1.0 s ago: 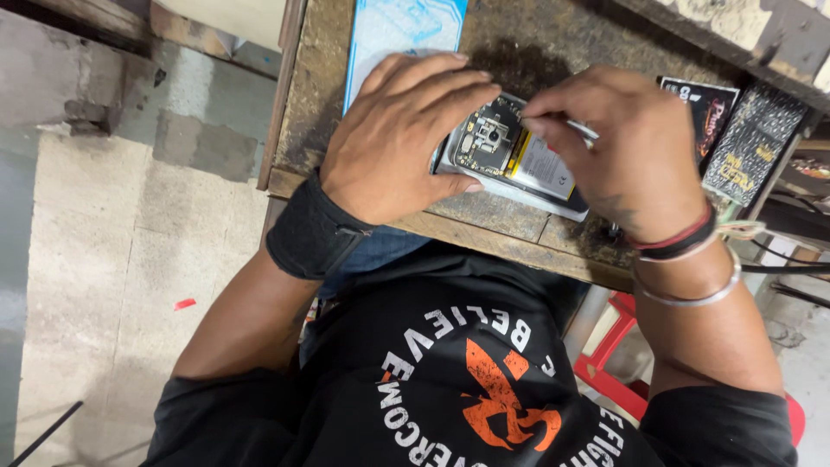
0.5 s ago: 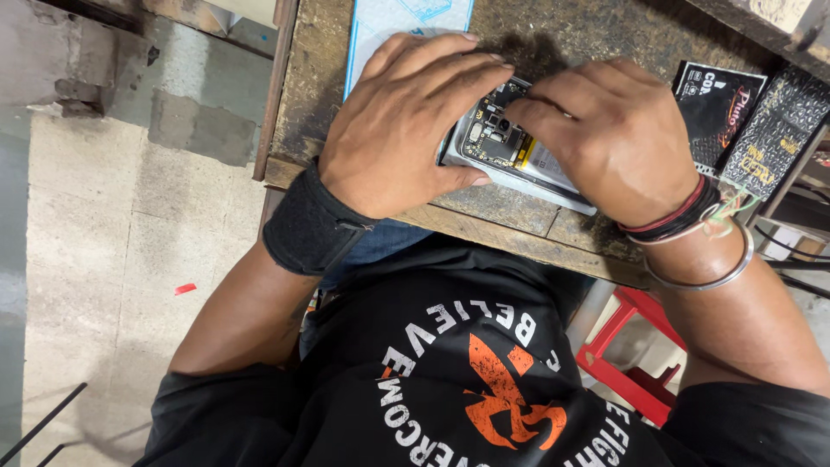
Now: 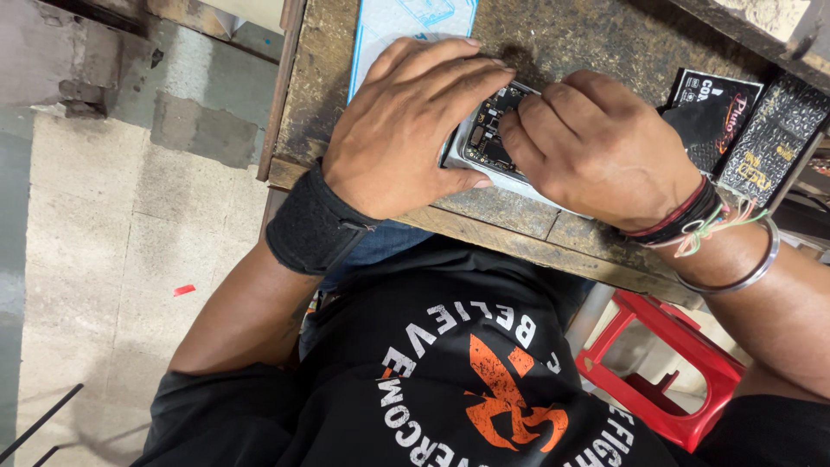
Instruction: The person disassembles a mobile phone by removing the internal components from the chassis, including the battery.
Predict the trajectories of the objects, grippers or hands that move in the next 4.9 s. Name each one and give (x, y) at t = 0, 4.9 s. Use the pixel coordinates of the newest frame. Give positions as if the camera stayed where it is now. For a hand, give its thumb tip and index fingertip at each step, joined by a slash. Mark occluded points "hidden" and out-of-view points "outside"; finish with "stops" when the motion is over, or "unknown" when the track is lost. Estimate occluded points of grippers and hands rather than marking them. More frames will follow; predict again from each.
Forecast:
opened smartphone chassis: (532, 143) (546, 103)
left hand: (478, 180)/(503, 69) (286, 185)/(279, 200)

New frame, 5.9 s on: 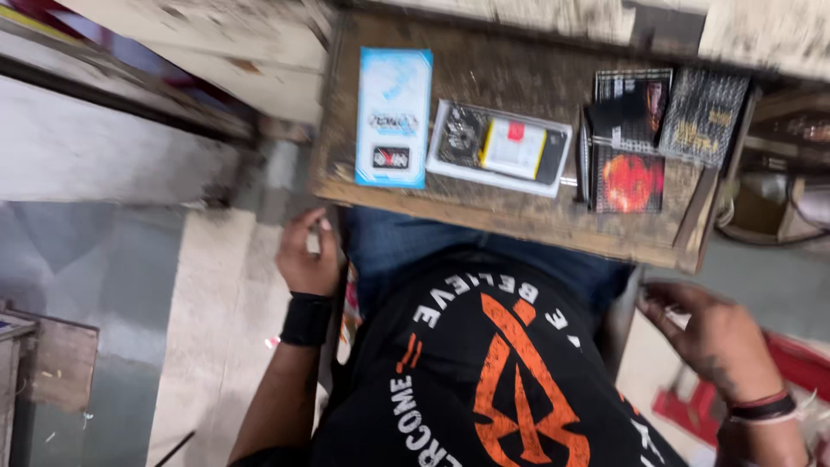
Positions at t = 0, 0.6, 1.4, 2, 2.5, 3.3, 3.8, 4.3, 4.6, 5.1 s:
opened smartphone chassis: (502, 144) (501, 122) (484, 186) (486, 206) (500, 214) (498, 215) (505, 217) (490, 196) stops
white phone battery with yellow edges and red tab: (514, 147) (506, 125) (496, 208) (490, 232) (498, 238) (498, 239) (503, 240) (498, 220) stops
left hand: (323, 222)/(321, 211) (416, 198)/(419, 188) (493, 223)/(497, 207) (488, 235)/(492, 222) (496, 242)/(499, 227) (497, 241)/(494, 233) (499, 245)/(501, 232) (496, 233)/(501, 220) stops
right hand: (649, 302)/(654, 282) (503, 169)/(526, 92) (487, 240)/(523, 180) (513, 219)/(511, 198) (518, 207)/(531, 202) (529, 216)/(521, 203) (523, 210)/(537, 202) (515, 227)/(539, 210) (516, 219)/(537, 205) (520, 215)/(536, 205)

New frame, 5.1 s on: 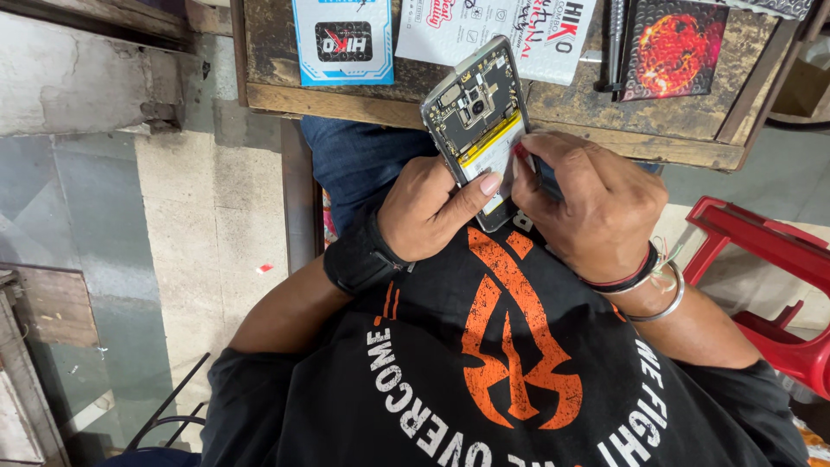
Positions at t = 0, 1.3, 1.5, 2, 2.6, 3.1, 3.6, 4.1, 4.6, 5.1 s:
opened smartphone chassis: (481, 132) (496, 158) (487, 159) (479, 169) (483, 169) (486, 172) (486, 176) stops
white phone battery with yellow edges and red tab: (494, 161) (512, 177) (506, 179) (502, 186) (506, 185) (509, 186) (509, 189) (502, 190) (510, 188) (509, 190)
left hand: (492, 183)/(493, 164) (498, 229)/(514, 190) (493, 242)/(519, 168) (497, 251)/(501, 130) (502, 254)/(504, 132) (511, 254)/(506, 135) (508, 254)/(507, 142) (499, 256)/(500, 143) stops
right hand: (518, 157)/(539, 142) (537, 162)/(552, 151) (534, 168)/(547, 154) (540, 155)/(549, 148) (524, 161)/(536, 145) (538, 145)/(554, 143) (543, 142)/(561, 143) (527, 174)/(551, 145) (542, 170)/(555, 154) (544, 160)/(558, 149)

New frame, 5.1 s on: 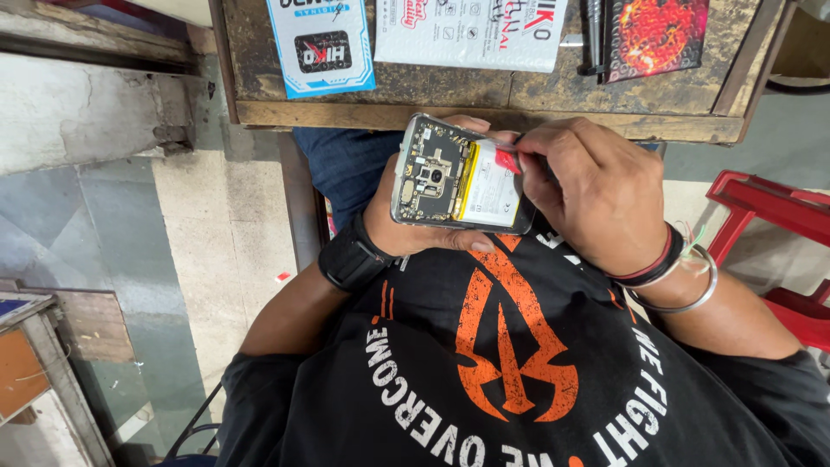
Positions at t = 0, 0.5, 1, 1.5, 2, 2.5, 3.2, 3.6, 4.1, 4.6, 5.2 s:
opened smartphone chassis: (467, 176) (472, 172) (505, 182) (498, 150) (513, 192) (525, 269) (518, 256) (524, 250) (526, 247) (485, 255) (488, 239)
white phone battery with yellow edges and red tab: (489, 185) (496, 180) (509, 173) (523, 166) hidden hidden (541, 268) (547, 261) (546, 258) (566, 217) (560, 187)
left hand: (483, 256)/(476, 135) (486, 260)/(483, 130) (456, 215)/(521, 139) (503, 227)/(480, 94) (534, 270)/(510, 89) (546, 373)/(539, 155) (536, 342)/(529, 177) (545, 339)/(536, 181) (537, 339)/(535, 187) (500, 320)/(507, 193) (459, 203)/(478, 152)
right hand: (520, 154)/(531, 141) (515, 143)/(533, 134) (525, 175)/(516, 170) (521, 186)/(514, 179) (518, 232)/(530, 238) (534, 344)/(566, 319) (548, 290)/(579, 284) (557, 280)/(587, 276) (554, 277)/(581, 270) (621, 227)/(618, 236) (582, 194)/(564, 170)

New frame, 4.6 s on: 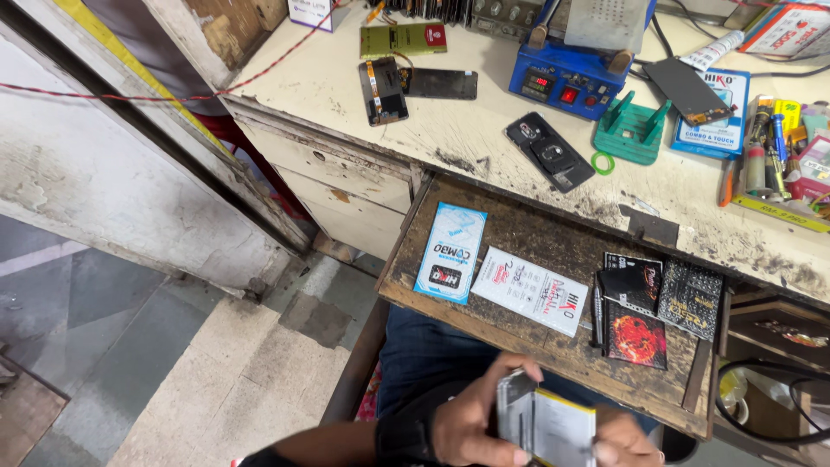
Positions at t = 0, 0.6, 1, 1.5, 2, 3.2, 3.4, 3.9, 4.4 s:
opened smartphone chassis: (517, 418) (518, 411) (519, 397) (516, 395) (522, 404) (524, 392) (526, 392) (520, 403) (516, 429)
white phone battery with yellow edges and red tab: (565, 432) (567, 401) (567, 391) (564, 393) (589, 409) (605, 391) (609, 392) (602, 402) (592, 412)
left hand: (522, 465)/(537, 384) (507, 378)/(521, 353) (494, 350)/(522, 348) (492, 346)/(522, 349) (496, 342)/(526, 350) (486, 337)/(513, 336) (487, 340)/(512, 336) (481, 348)/(506, 341) (486, 364)/(508, 354)
right hand: (606, 452)/(603, 466) (581, 411)/(571, 390) (581, 393)/(565, 378) (581, 393)/(561, 371) (594, 412)/(582, 394) (603, 398)/(597, 387) (608, 400)/(602, 387) (608, 408)/(597, 394) (596, 419)/(584, 406)

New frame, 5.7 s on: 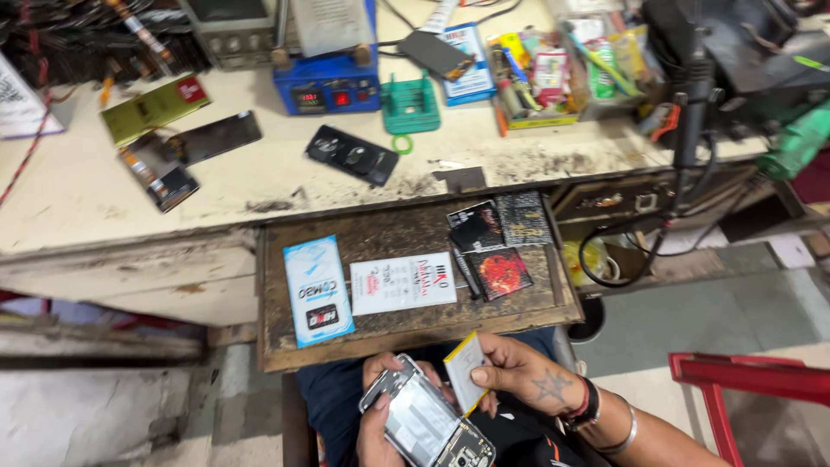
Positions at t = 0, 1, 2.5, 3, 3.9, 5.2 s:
opened smartphone chassis: (425, 422) hidden (397, 430) (367, 362) (438, 341) (433, 330)
white phone battery with yellow edges and red tab: (467, 372) (529, 296) (465, 153) hidden hidden hidden
left hand: (384, 398)/(397, 363) (327, 387)/(342, 353) (351, 389)/(364, 359) (330, 354)/(323, 316) (414, 353)/(418, 337) (431, 372)/(402, 323)
right hand: (474, 371)/(457, 366) (536, 299)/(525, 291) (474, 167)/(462, 146) (455, 355)/(435, 344) (484, 301)/(475, 323) (411, 339)/(434, 297)

